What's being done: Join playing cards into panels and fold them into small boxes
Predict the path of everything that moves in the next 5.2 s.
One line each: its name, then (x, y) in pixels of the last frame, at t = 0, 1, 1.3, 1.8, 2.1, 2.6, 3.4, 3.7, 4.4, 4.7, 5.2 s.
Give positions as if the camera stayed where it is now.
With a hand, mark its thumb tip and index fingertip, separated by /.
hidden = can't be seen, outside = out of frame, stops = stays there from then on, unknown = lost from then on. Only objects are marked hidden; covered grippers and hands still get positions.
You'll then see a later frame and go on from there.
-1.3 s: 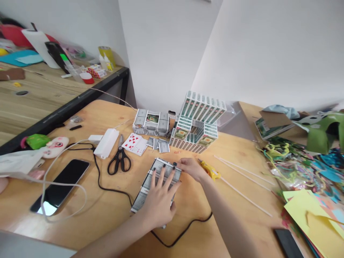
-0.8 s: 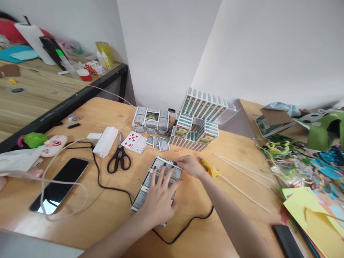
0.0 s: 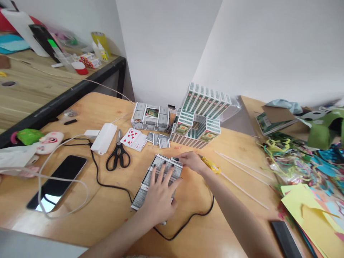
left hand: (176, 200)/(182, 179) (171, 161)/(175, 158) (171, 159)/(175, 159) (171, 161)/(176, 164) (173, 163)/(173, 164) (173, 162)/(173, 163) (173, 160)/(174, 162) (171, 160)/(173, 164) (175, 162)/(173, 163) (174, 163)/(173, 165) (178, 163)/(177, 167)
right hand: (176, 159)/(173, 160) (177, 162)/(173, 162) (178, 163)/(174, 164) (180, 164)/(179, 169) (179, 163)/(180, 168) (179, 163)/(180, 168) (183, 164)/(181, 171) (183, 165)/(181, 172) (179, 165)/(176, 169) (185, 167)/(178, 168) (186, 169)/(182, 167)

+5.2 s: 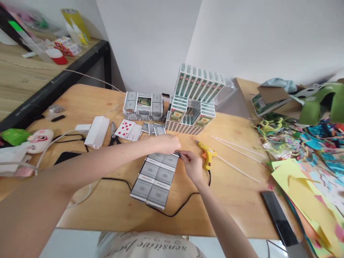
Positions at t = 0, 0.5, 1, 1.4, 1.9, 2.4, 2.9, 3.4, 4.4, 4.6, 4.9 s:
grey playing-card box: (155, 178) (155, 177) (154, 177) (154, 178) (155, 177) (155, 177) (154, 178) (153, 179) (153, 181) (155, 179) (166, 163)
left hand: (174, 150)/(174, 154) (174, 151)/(175, 153) (176, 152)/(174, 153) (172, 152)/(172, 156) (170, 149)/(174, 155) (168, 149)/(170, 154) (164, 158)/(169, 152) (167, 155)/(168, 154) (156, 148)/(157, 144) (153, 153)/(153, 148) (150, 155)/(147, 140)
right hand: (182, 155)/(178, 153) (164, 168)/(180, 153) (163, 167)/(179, 153) (164, 167)/(179, 153) (165, 167)/(179, 153) (165, 166)/(176, 152) (164, 165)/(172, 154) (165, 165)/(171, 154) (180, 159)/(179, 153) (176, 161)/(176, 154) (187, 158)/(188, 143)

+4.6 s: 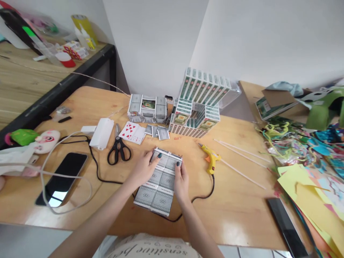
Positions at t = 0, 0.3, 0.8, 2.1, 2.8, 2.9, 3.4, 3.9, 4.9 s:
grey playing-card box: (159, 182) (171, 167) (171, 165) (169, 178) stops
left hand: (157, 156)/(157, 150) (156, 159)/(153, 143) (165, 180)/(177, 148) (169, 185)/(184, 169) (173, 203)/(183, 166) (175, 206)/(183, 165) (183, 210)/(184, 168) (184, 203)/(185, 168) (186, 205)/(182, 172)
right hand: (180, 164)/(179, 157) (192, 162)/(193, 147) (168, 186)/(186, 145) (178, 181)/(183, 172) (174, 186)/(177, 178) (174, 185)/(178, 178) (177, 185)/(183, 179) (178, 179)/(184, 178) (178, 183)/(186, 179)

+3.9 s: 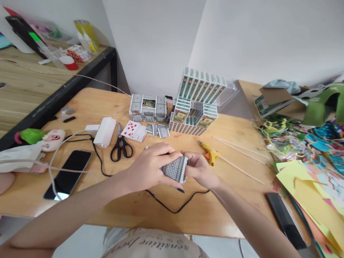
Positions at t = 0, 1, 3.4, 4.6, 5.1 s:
grey playing-card box: (171, 168) (171, 169) (166, 153) stops
yellow hot glue gun: (210, 151) (210, 151) (210, 151) (220, 152) (215, 145)
left hand: (183, 191)/(183, 160) (185, 193)/(181, 164) (138, 204)/(148, 185) (164, 165)/(167, 153) (166, 163)/(167, 147)
right hand: (177, 170)/(183, 169) (177, 174)/(185, 170) (175, 169)/(178, 150) (210, 156)/(226, 151) (210, 154)/(223, 134)

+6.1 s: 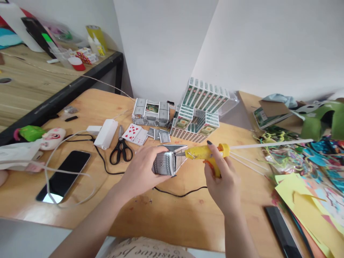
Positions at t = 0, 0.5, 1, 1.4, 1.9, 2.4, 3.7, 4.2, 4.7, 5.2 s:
grey playing-card box: (168, 161) (169, 160) (168, 160) (168, 161) (168, 161) (162, 157) (162, 160) stops
yellow hot glue gun: (209, 155) (211, 153) (212, 155) (212, 157) (214, 158) (207, 167) stops
left hand: (169, 172)/(167, 152) (168, 173)/(167, 154) (167, 173)/(168, 155) (168, 173)/(168, 156) (167, 172)/(166, 154) (155, 166)/(152, 148) (158, 171)/(159, 155) (161, 171)/(163, 154) (163, 170)/(165, 153) (164, 169)/(167, 152)
right hand: (210, 164)/(209, 144) (215, 162)/(210, 143) (217, 164)/(210, 145) (217, 166)/(212, 148) (218, 167)/(216, 148) (206, 171)/(214, 165) (169, 171)/(164, 151) (173, 171)/(168, 151) (176, 170)/(172, 151) (176, 169)/(171, 152)

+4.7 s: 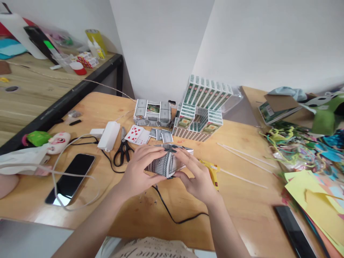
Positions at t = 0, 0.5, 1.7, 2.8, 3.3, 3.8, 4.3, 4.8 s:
right hand: (179, 171)/(174, 152) (179, 171)/(173, 154) (178, 169)/(171, 160) (179, 170)/(173, 156) (180, 170)/(173, 152) (181, 172)/(171, 155) (181, 174)/(177, 157) (180, 174)/(175, 155)

